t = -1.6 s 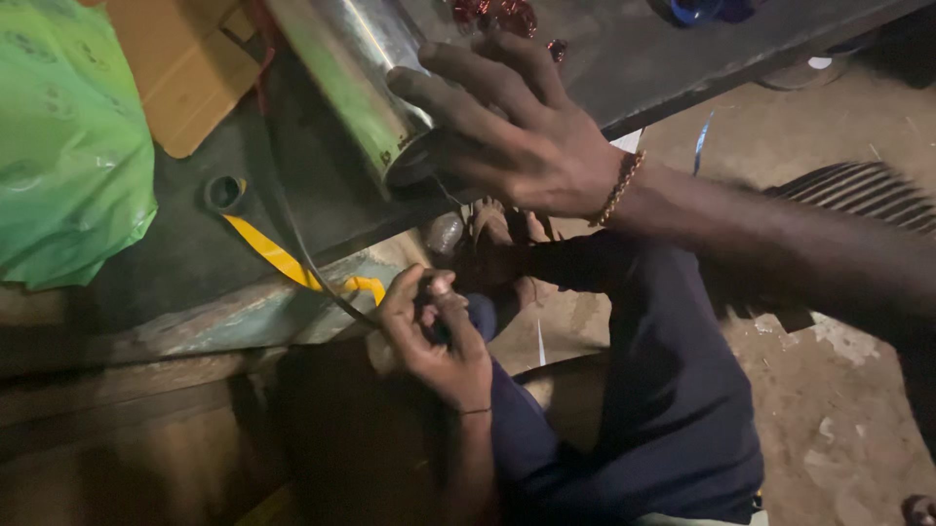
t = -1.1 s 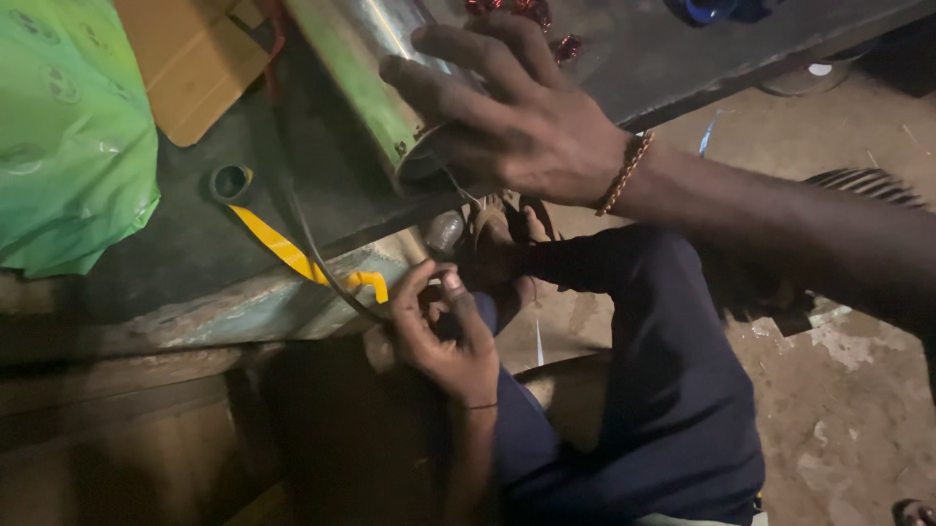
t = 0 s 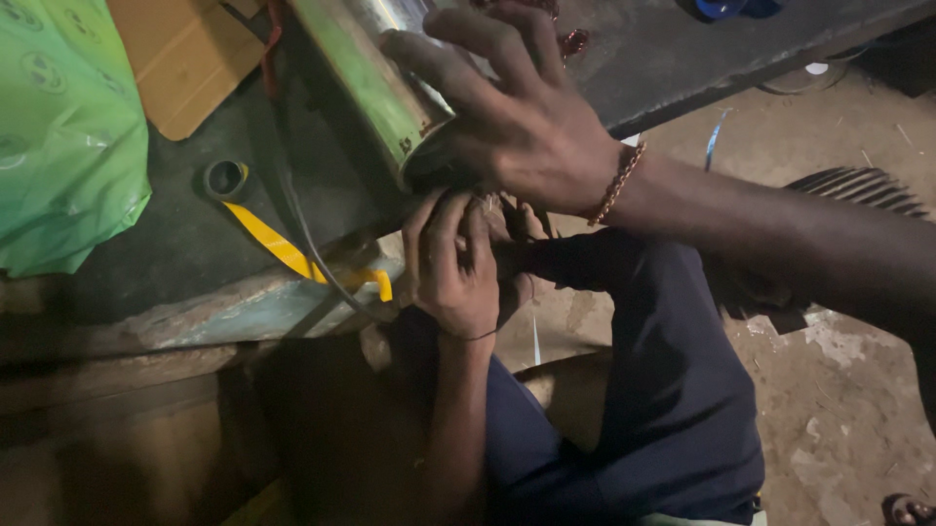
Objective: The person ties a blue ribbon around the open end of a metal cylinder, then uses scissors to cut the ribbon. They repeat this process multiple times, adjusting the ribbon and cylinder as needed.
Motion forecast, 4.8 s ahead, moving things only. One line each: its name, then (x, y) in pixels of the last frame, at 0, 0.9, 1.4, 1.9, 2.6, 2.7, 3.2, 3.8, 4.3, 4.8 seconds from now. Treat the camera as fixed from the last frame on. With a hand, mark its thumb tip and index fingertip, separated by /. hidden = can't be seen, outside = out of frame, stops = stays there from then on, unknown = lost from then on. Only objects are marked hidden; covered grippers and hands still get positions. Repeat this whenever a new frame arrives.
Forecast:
steel cylinder with red rim: (374, 66) (369, 60) (381, 27) stops
long blue ribbon: (714, 140) (714, 140) (714, 140) (714, 140) (658, 206) (613, 200) (631, 264) (656, 293) (660, 254) (654, 277)
short white string: hidden (493, 246) (342, 296) (327, 135) stops
left hand: (477, 203)/(463, 187) (521, 299)/(507, 291) (372, 333)/(358, 344) (360, 245)/(341, 219) (427, 208)/(424, 201) (414, 210)/(417, 208) (421, 221)/(421, 200) (433, 230)/(437, 219) (421, 230)/(433, 231) (420, 262)/(431, 259)
right hand: (460, 163)/(436, 101) (491, 179)/(463, 139) (459, 206)/(453, 162) (450, 203)/(449, 172) (443, 189)/(456, 124) (445, 170)/(447, 114) (479, 238)/(470, 217) (492, 260)/(489, 247) (501, 201)/(471, 215) (424, 181)/(407, 199)

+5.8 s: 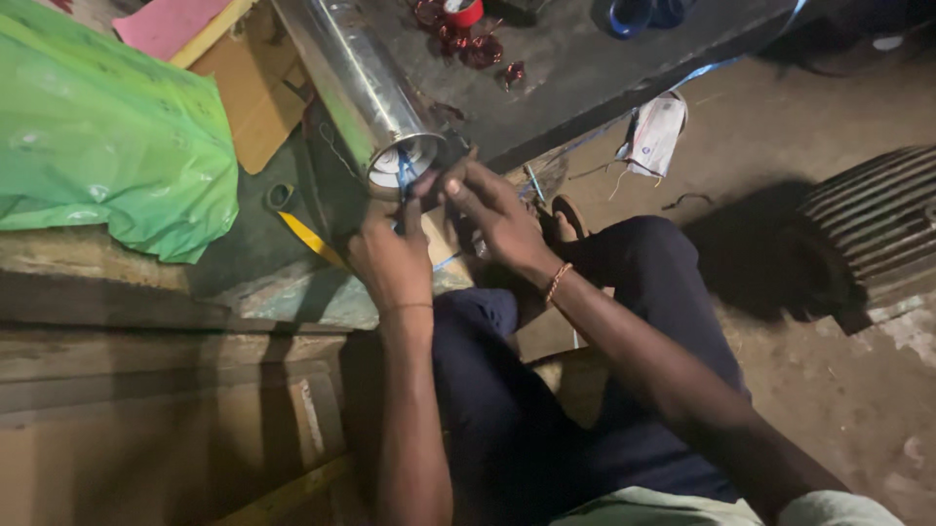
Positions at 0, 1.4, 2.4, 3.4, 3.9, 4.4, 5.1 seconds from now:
long blue ribbon: (446, 263) (553, 183) (577, 193) (594, 197) (577, 196) (574, 202) (555, 207)
left hand: (416, 199)/(400, 200) (438, 216)/(423, 207) (433, 215)/(422, 207) (438, 213)/(436, 200) (440, 217)/(431, 214) (443, 226)/(428, 204) (437, 226)/(437, 213)
right hand: (442, 182)/(435, 192) (447, 201)/(438, 181) (458, 209)/(431, 183) (460, 206)/(452, 182) (448, 198)/(441, 167) (441, 201)/(429, 153) (425, 162)/(415, 122)

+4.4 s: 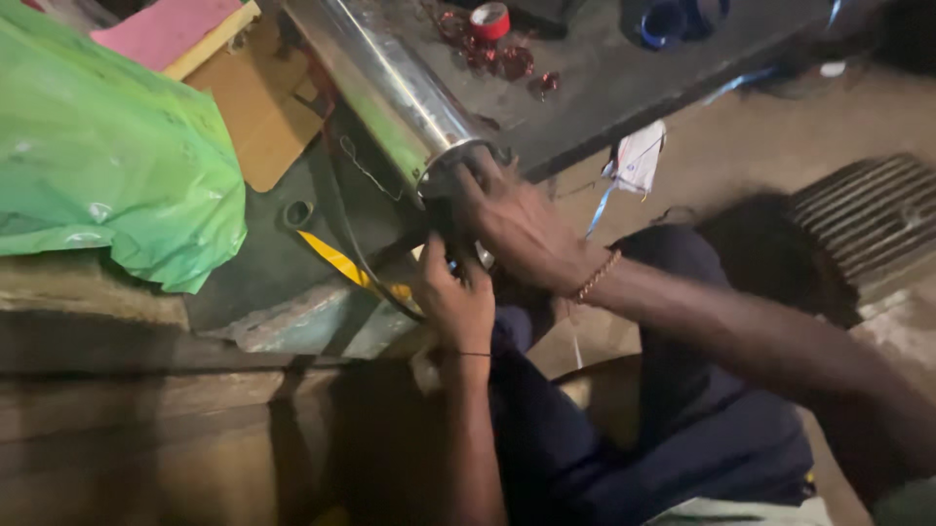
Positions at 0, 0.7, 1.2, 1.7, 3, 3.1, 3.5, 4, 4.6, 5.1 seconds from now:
long blue ribbon: (600, 212) (582, 219) (468, 286) (567, 216) (574, 210) (571, 220) (594, 201) (568, 183) (554, 198) (597, 204)
left hand: (464, 242)/(445, 221) (460, 242)/(456, 229) (362, 295)/(394, 315) (448, 237)/(397, 213) (459, 229)/(456, 237) (461, 232)/(454, 239) (457, 228)/(449, 199) (453, 220)/(443, 209) (436, 234)/(429, 224) (444, 230)/(442, 214)
right hand: (465, 215)/(454, 167) (447, 176)/(438, 135) (454, 202)/(452, 170) (456, 179)/(459, 150) (453, 188)/(464, 144) (449, 182)/(460, 138) (482, 218)/(465, 186) (470, 212)/(453, 182) (471, 224)/(459, 172) (459, 222)/(466, 196)

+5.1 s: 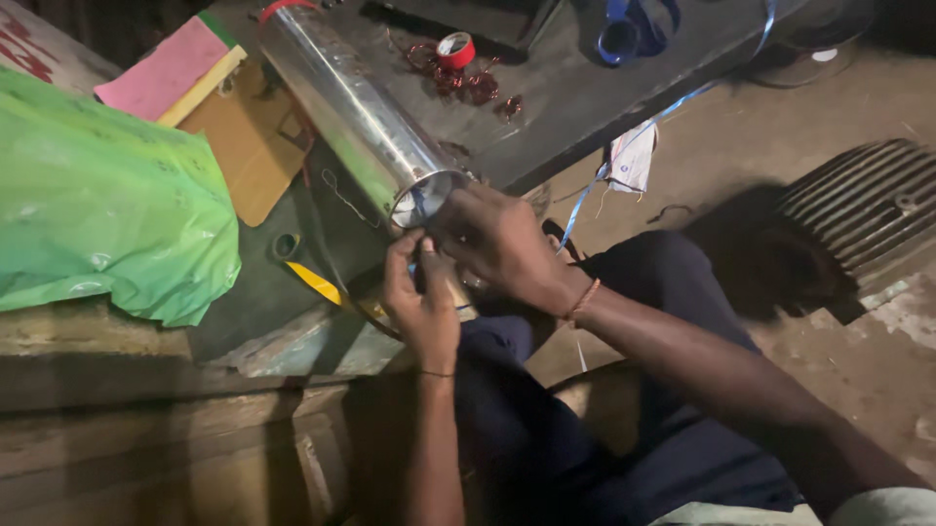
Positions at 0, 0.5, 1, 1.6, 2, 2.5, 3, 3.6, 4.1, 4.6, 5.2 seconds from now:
long blue ribbon: (573, 216) (577, 218) (583, 203) (579, 226) (556, 273) (481, 282) (614, 248) (560, 227) (568, 226) (563, 227) (602, 252)
blue-handled scissors: (629, 23) (629, 23) (629, 23) (629, 23) (629, 23) (629, 23) (609, 22) (517, 325) (453, 292) (475, 335) (505, 287)
left hand: (429, 249)/(427, 234) (465, 265)/(457, 260) (466, 256)/(459, 247) (490, 271)/(470, 244) (480, 274)/(472, 265) (435, 272)/(412, 258) (433, 209)/(406, 191) (397, 228)/(389, 221) (383, 229)/(376, 222) (392, 242)/(381, 242) (424, 250)/(417, 250)
right hand: (441, 242)/(446, 216) (473, 220)/(463, 194) (447, 205)/(400, 163) (441, 192)/(437, 165) (446, 194)/(423, 170) (631, 136)/(638, 104) (600, 28)/(610, 2) (525, 351)/(489, 330) (470, 305)/(433, 301) (478, 365)/(452, 341) (509, 306)/(488, 300)

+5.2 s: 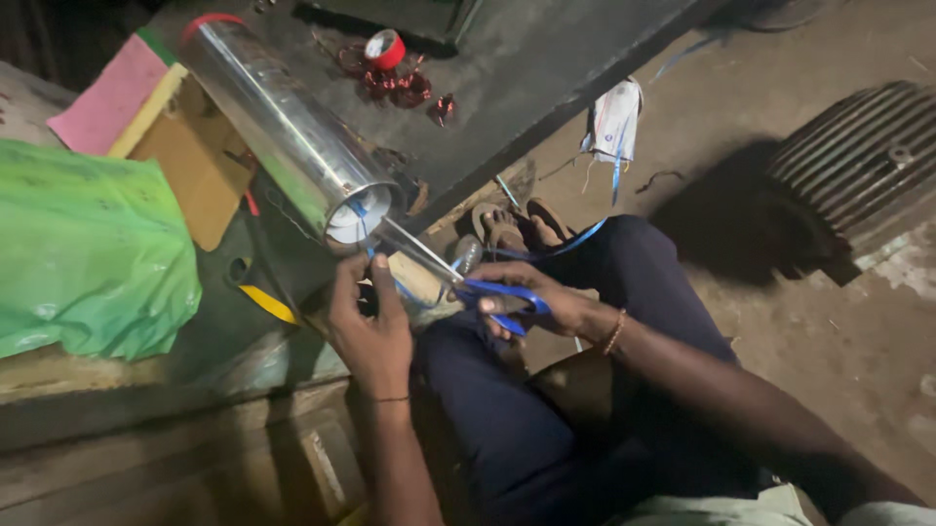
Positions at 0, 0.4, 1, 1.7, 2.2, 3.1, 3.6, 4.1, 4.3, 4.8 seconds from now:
steel cylinder with red rim: (285, 123) (285, 123) (285, 123) (285, 123) (297, 120) (304, 117) (283, 135) (233, 184) (231, 186) (276, 128)
long blue ribbon: (563, 245) (558, 243) (507, 264) (568, 275) (624, 261) (619, 245) (490, 232) (458, 245) (455, 252) (534, 167)
blue-handled scissors: (468, 288) (440, 291) (525, 145) (504, 61) stops
yellow-handled hammer: (395, 172) (395, 172) (395, 172) (395, 172) (395, 172) (395, 172) (395, 172) (395, 172) (395, 172) (370, 154)
left hand: (380, 259)/(375, 258) (376, 266)/(370, 264) (451, 329)/(449, 329) (459, 323)/(396, 301) (425, 180)/(346, 180) (397, 231)/(286, 159) (326, 232)/(259, 191) (294, 282)/(257, 262) (303, 264)/(264, 230) (344, 234)/(329, 174)
right hand: (474, 307)/(457, 298) (443, 308)/(423, 300) (550, 200)/(547, 144) (582, 305)/(567, 310) (586, 328)/(571, 331) (573, 323)/(569, 312) (391, 255)/(350, 183) (359, 310)/(297, 213) (340, 300)/(305, 213) (420, 220)/(384, 173)

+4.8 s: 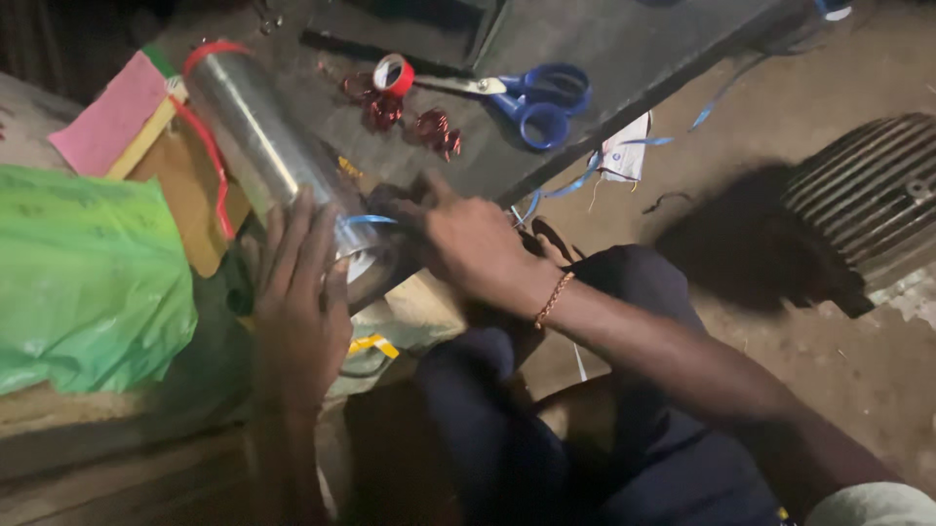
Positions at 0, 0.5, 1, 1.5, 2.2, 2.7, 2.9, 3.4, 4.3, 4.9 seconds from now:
steel cylinder with red rim: (278, 153) (275, 161) (287, 149) (307, 152) (319, 162) (321, 180) (327, 184) (293, 204) stops
long blue ribbon: (541, 197) (555, 193) (569, 182) (446, 221) (539, 208) (542, 204) (455, 234) (698, 294) (739, 245) (522, 153)
yellow-handled hammer: (373, 190) (378, 196) (407, 159) (398, 160) stops
small dark lighter: hidden hidden hidden hidden hidden hidden hidden hidden (547, 365) (505, 385)
left hand: (344, 266)/(330, 206) (339, 267)/(299, 197) (343, 254)/(337, 164) (373, 230)/(373, 140) (375, 241)/(300, 176) (377, 263)/(308, 179) (375, 239)/(307, 168) (589, 422)/(577, 388) (538, 318)/(540, 315) (510, 365)/(496, 347)
right hand: (423, 249)/(387, 201) (431, 254)/(407, 209) (453, 187)/(454, 170) (431, 251)/(422, 185) (423, 240)/(413, 171) (426, 218)/(408, 174) (453, 229)/(453, 182) (641, 400)/(632, 373) (766, 298)/(757, 279) (549, 244)/(528, 194)

